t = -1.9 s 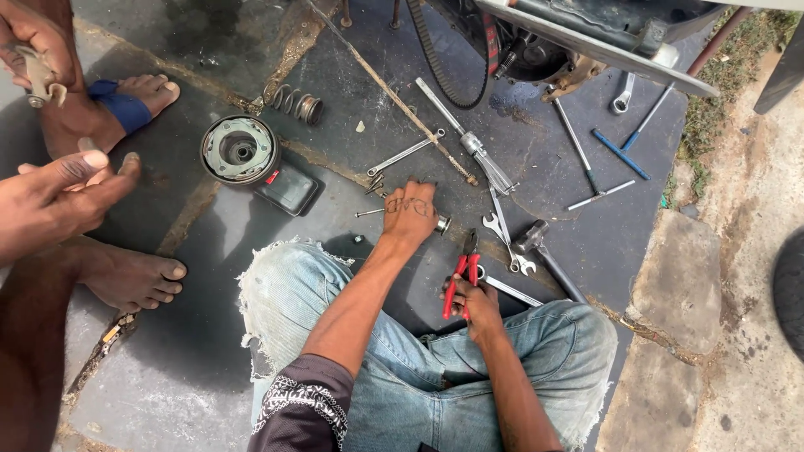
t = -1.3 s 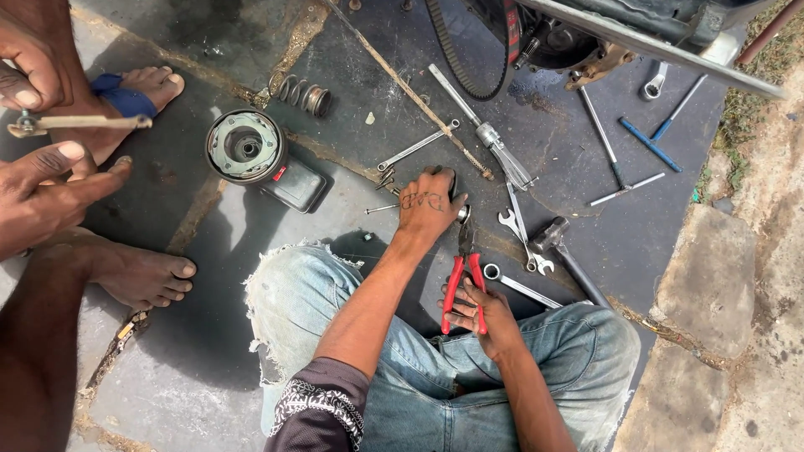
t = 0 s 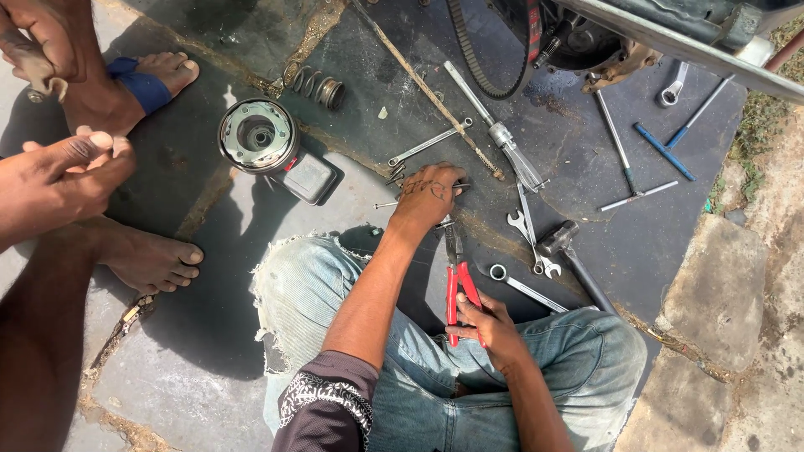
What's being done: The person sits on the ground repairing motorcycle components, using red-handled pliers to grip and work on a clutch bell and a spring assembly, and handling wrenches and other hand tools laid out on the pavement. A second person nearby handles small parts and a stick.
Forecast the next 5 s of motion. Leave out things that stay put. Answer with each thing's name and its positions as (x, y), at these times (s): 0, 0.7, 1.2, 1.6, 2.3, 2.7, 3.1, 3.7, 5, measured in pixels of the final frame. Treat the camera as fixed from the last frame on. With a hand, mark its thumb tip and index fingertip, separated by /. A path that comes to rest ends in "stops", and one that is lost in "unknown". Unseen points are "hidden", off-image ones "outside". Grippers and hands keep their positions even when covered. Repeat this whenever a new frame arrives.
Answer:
left hand: (452, 188)/(464, 178) (455, 193)/(466, 169) (459, 209)/(456, 184) (463, 210)/(451, 183) (475, 206)/(443, 192) (475, 197)/(447, 189) (475, 191)/(443, 191) (465, 180)/(446, 189) (466, 176)/(434, 178)
right hand: (460, 295)/(452, 289) (456, 294)/(445, 290) (441, 314)/(434, 310) (446, 314)/(439, 309) (457, 328)/(448, 310) (450, 317)/(447, 298) (453, 316)/(455, 265) (467, 314)/(462, 294) (462, 319)/(465, 266)

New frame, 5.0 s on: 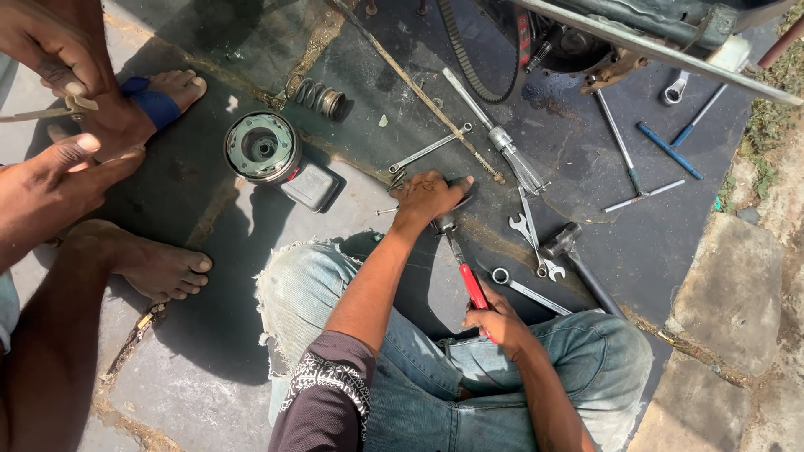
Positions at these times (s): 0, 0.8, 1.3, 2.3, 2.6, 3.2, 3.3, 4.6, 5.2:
red-handled pliers: (467, 277) (461, 282) (457, 280) (457, 282) (460, 282) (453, 276) (452, 271) (453, 279) (453, 280)
left hand: (468, 181)/(438, 183) (468, 189)/(440, 194) (465, 181)/(437, 202) (469, 194)/(442, 206) (472, 192)/(443, 203) (471, 182)/(442, 188) (469, 182)/(437, 186) (460, 186)/(431, 202) (473, 200)/(440, 205)
right hand: (465, 323)/(470, 270) (458, 300)/(454, 283) (451, 303)/(442, 302) (456, 326)/(450, 309) (463, 326)/(449, 302) (450, 321)/(445, 305) (445, 316)/(446, 296) (453, 291)/(440, 295) (454, 295)/(438, 292)

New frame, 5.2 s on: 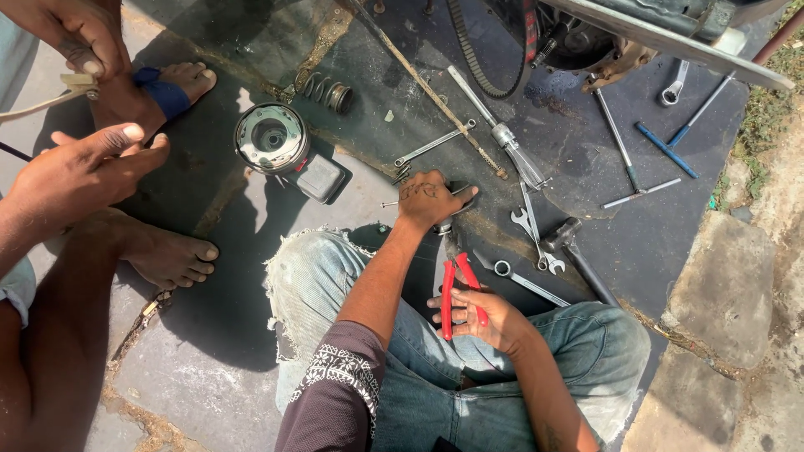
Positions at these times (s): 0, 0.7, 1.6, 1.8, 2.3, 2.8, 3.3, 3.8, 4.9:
red-handled pliers: (456, 272) (463, 267) (465, 273) (467, 272) (481, 271) (478, 267) (481, 272) (485, 268) (456, 259)
metal pulley disc with hub: (445, 211) (448, 205) (455, 210) (451, 204) (452, 206) (451, 203) (454, 204) (456, 201) (446, 174)
left hand: (476, 193)/(443, 199) (474, 180)/(442, 188) (485, 205)/(455, 204) (491, 208)/(463, 207) (500, 208)/(473, 213) (500, 207)/(476, 208) (502, 203)/(479, 206) (505, 202)/(480, 206) (432, 130)/(419, 162)
right hand: (457, 286)/(441, 284) (470, 301)/(449, 261) (472, 296)/(451, 273) (470, 298)/(455, 289) (474, 283)/(470, 290) (476, 279)/(477, 284) (478, 291)/(479, 287) (477, 289)/(487, 287) (440, 289)/(455, 266)

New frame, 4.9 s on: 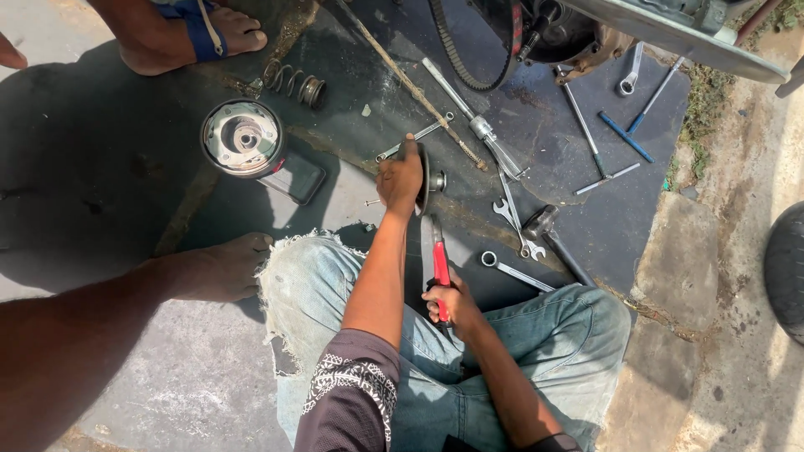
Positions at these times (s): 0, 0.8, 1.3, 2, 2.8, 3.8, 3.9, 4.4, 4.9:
red-handled pliers: (441, 262) (460, 242) (445, 239) (443, 239) (447, 240) (446, 235) (449, 233) (445, 229) (433, 241)
metal pulley disc with hub: (425, 180) (439, 198) (422, 192) (426, 193) (424, 186) (415, 184) (416, 185) (419, 182) (400, 178)
left hand: (410, 138)/(396, 170) (441, 163)/(437, 196) (416, 159)/(408, 185) (419, 159)/(414, 196) (417, 153)/(422, 180) (407, 151)/(402, 176) (408, 149)/(394, 169) (412, 157)/(416, 182) (378, 144)/(390, 158)
right hand: (428, 294)/(439, 270) (467, 268)/(442, 245) (455, 255)/(432, 247) (440, 257)/(417, 248) (457, 258)/(424, 245) (454, 249)/(414, 250) (454, 247)/(417, 249) (443, 246)/(418, 250) (426, 256)/(414, 259)

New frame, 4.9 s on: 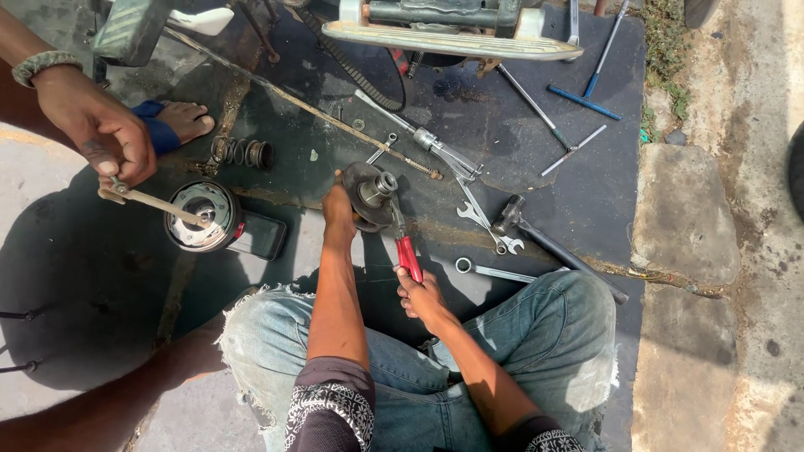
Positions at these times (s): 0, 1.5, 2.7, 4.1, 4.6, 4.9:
red-handled pliers: (406, 250) (442, 257) (442, 246) (409, 248) (413, 238) (404, 233)
metal pulley disc with hub: (371, 195) (395, 228) (389, 217) stops
large coil spring: (241, 152) (241, 152) (241, 152) hidden (266, 52) (257, 96)
left hand: (339, 168)/(356, 178) (403, 208)/(390, 199) (378, 207)/(382, 208) (322, 93)/(290, 53) (321, 91)/(299, 66) (293, 97)/(281, 83)
right hand: (400, 266)/(392, 270) (448, 255)/(440, 261) (462, 253)/(460, 261) (413, 306)/(448, 259) (418, 290)/(458, 249) (410, 278)/(443, 236)

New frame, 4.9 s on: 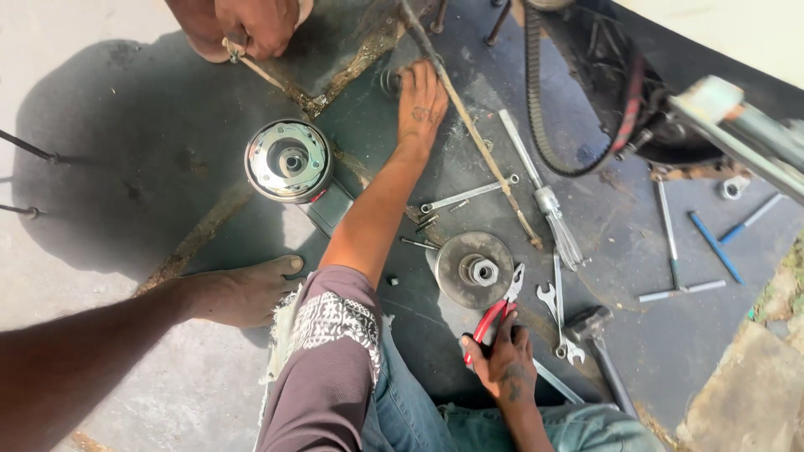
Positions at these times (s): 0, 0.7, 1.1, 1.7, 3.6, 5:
red-handled pliers: (499, 311) (553, 371) stops
large coil spring: (402, 80) (487, 353) (478, 356) (447, 335) stops
round clutch assembly: (289, 161) (289, 161) (289, 161) (371, 185) (524, 420) (590, 289)
left hand: (428, 92)/(423, 70) (481, 279)/(457, 221) (382, 179)/(303, 131) (401, 195)/(332, 147) (506, 342)/(555, 373) (526, 351)/(501, 331)
right hand: (463, 341)/(515, 311) (469, 378)/(487, 336) (484, 386)/(484, 342) (487, 381)/(513, 323) outside (552, 294)/(612, 284)

